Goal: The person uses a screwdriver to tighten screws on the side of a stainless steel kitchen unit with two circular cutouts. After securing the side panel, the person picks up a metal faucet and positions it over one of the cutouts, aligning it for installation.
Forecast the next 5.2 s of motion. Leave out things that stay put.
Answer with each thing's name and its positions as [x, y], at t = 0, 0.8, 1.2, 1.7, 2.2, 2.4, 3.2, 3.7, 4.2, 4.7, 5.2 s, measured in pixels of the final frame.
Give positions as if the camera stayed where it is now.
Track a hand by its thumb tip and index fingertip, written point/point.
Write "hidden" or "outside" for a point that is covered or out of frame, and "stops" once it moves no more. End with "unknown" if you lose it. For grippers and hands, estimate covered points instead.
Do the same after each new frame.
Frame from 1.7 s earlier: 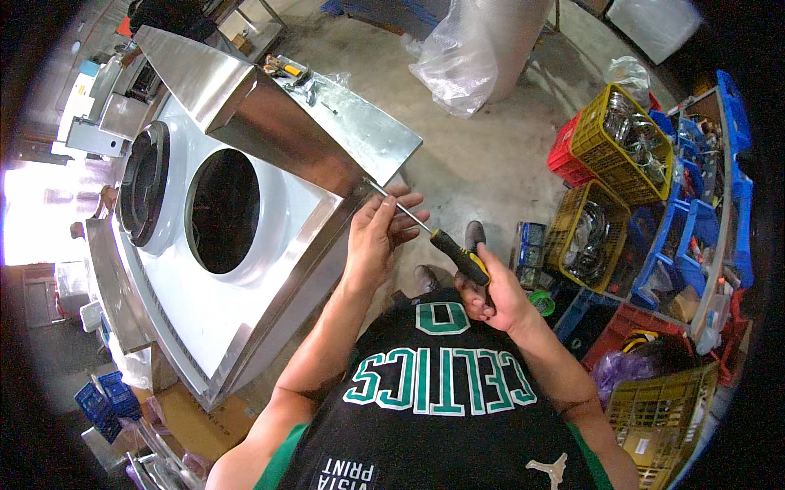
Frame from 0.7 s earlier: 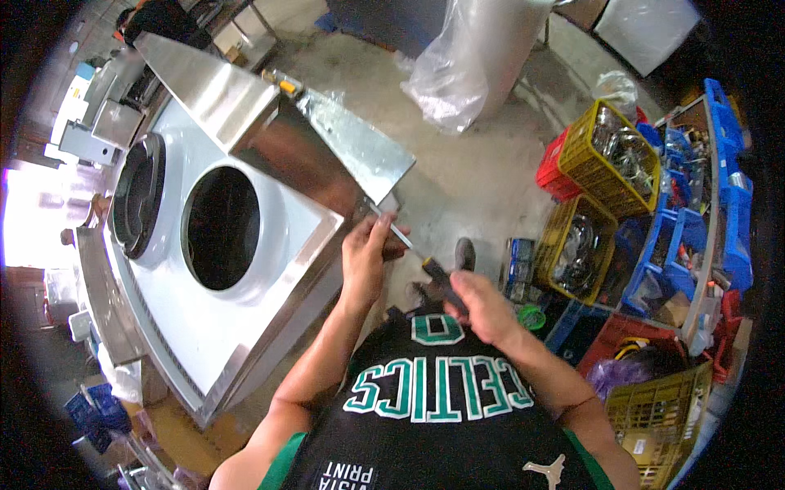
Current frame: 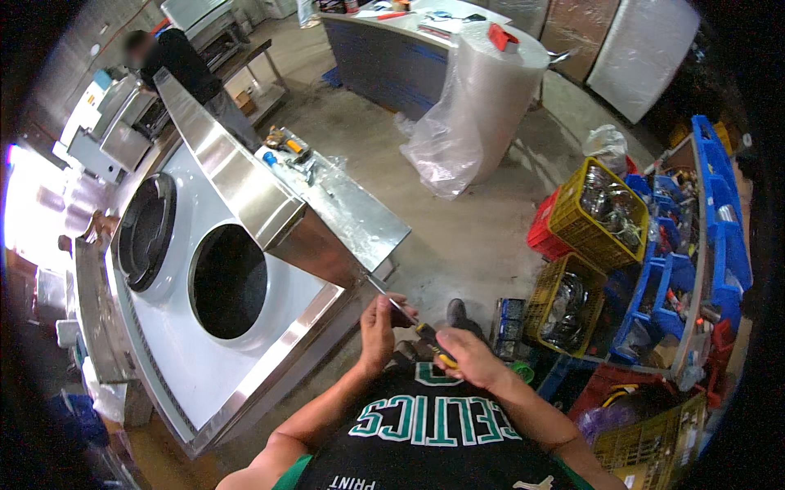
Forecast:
black and yellow screwdriver: [424, 332] [547, 200] [524, 157] [496, 51] [493, 48] [481, 37] [486, 43] stops
chrome faucet: [303, 169] [303, 169] [303, 169] [297, 166] [290, 163] [297, 161] [349, 182] [355, 198] [400, 204] [356, 200] [353, 167]
black rubber washer: hidden hidden hidden hidden hidden hidden hidden hidden hidden [301, 165] [339, 156]
left hand: [381, 298]/[402, 299] [412, 184]/[408, 189] [330, 175]/[326, 179] [290, 198]/[284, 202] [294, 176]/[278, 178] [301, 172]/[286, 179] [335, 192]/[340, 191] [352, 205]/[359, 209] [413, 206]/[406, 216] [367, 205]/[364, 212] [365, 178]/[350, 182]
right hand: [442, 336]/[436, 352] [536, 177]/[531, 185] [508, 136]/[506, 141] [493, 52]/[490, 38] [492, 48]/[489, 34] [477, 34]/[478, 24] [405, 88]/[405, 87] [307, 154]/[304, 153] [289, 177]/[288, 175] [297, 164]/[296, 167] [338, 150]/[338, 153]

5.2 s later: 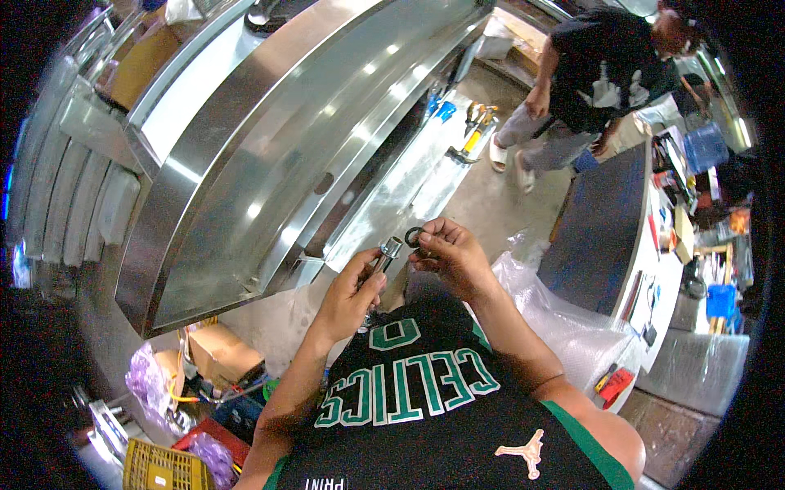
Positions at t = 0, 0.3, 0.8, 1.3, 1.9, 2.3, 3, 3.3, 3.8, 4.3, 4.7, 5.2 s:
chrome faucet: [378, 272] [378, 268] [351, 261] [333, 285] [278, 302] [308, 288] [386, 208] [411, 189] [404, 179] [407, 209] [385, 266] [332, 333]
black rubber washer: [415, 236] [420, 228] [379, 224] [359, 236] [296, 237] [330, 228] [388, 175] [407, 161] [407, 164] [412, 185] [406, 247] [404, 259]
metal mounting nut: hidden [421, 244] hidden hidden [331, 231] [368, 220] [412, 190] [437, 164] hidden hidden hidden hidden
left hand: [382, 277]/[382, 254] [383, 274]/[380, 252] [360, 265]/[359, 242] [342, 277]/[345, 249] [294, 287]/[304, 254] [323, 270]/[331, 241] [380, 210]/[368, 159] [400, 196]/[387, 152] [402, 197]/[390, 164] [393, 215]/[379, 170] [378, 274]/[394, 236] [341, 330]/[351, 285]
right hand: [422, 234]/[421, 232] [429, 224]/[425, 226] [382, 220]/[382, 210] [366, 235]/[352, 209] [302, 253]/[291, 222] [337, 240]/[326, 211] [382, 199]/[372, 197] [418, 160]/[400, 156] [423, 154]/[399, 154] [426, 193]/[410, 177] [404, 260]/[399, 244] [364, 312]/[349, 306]

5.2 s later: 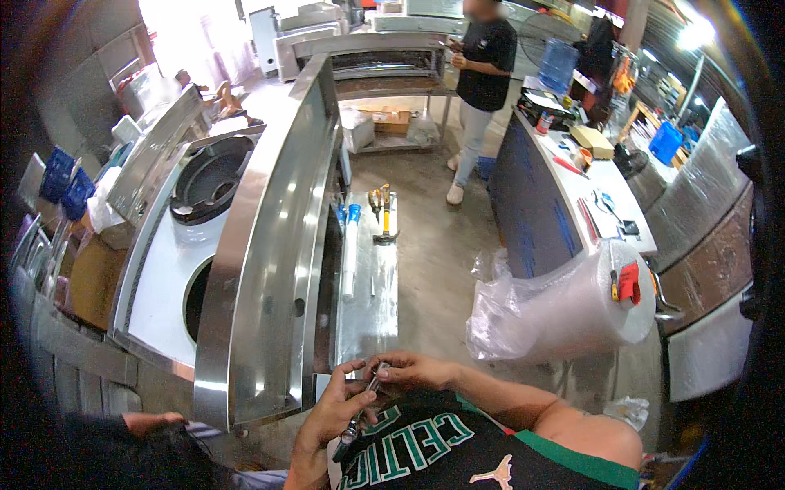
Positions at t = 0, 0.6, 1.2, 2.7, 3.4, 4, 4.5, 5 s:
chrome faucet: [365, 397] [321, 371] [88, 389] [219, 261] [211, 238] stops
black rubber washer: [369, 308] [343, 287] hidden [248, 243] [250, 240] [250, 240] [260, 239] [258, 239]
left hand: [372, 395]/[361, 364] [392, 487]/[314, 438] [94, 383]/[88, 353] [217, 264]/[226, 270] [210, 243]/[215, 243] [213, 246]/[219, 246] [220, 241]/[224, 242] [218, 239]/[220, 241]
right hand: [379, 371]/[368, 377] [364, 287]/[320, 307] [95, 340]/[101, 285] [318, 235]/[326, 226] [264, 247]/[273, 237] [265, 257]/[271, 234] [270, 254]/[277, 228] [268, 248]/[274, 229]

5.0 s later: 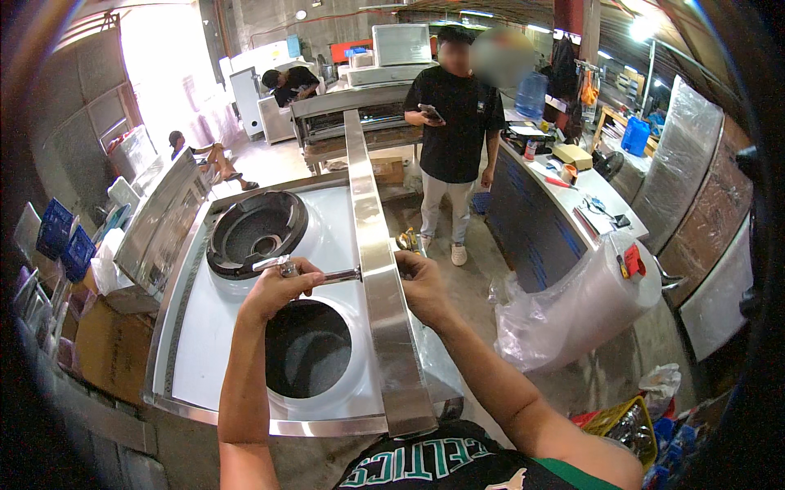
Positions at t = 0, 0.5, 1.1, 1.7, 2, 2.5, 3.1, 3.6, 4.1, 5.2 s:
right hand: [379, 278]/[376, 262] [381, 280]/[378, 263] [382, 280]/[378, 261] [381, 270]/[380, 256] [380, 288]/[381, 268] [383, 286]/[379, 265] [381, 290]/[379, 268] [371, 286]/[368, 266] [369, 292]/[367, 257] [378, 291]/[373, 268]

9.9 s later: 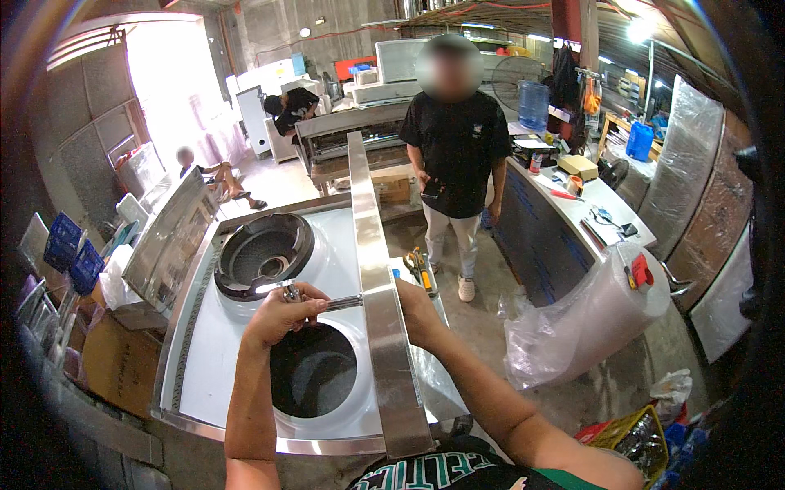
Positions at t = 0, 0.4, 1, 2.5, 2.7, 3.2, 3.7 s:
right hand: [372, 310]/[370, 287] [371, 309]/[373, 280] [379, 314]/[374, 297] [371, 315]/[366, 296] [365, 312]/[365, 306] [369, 318]/[367, 306] [369, 322]/[367, 300]

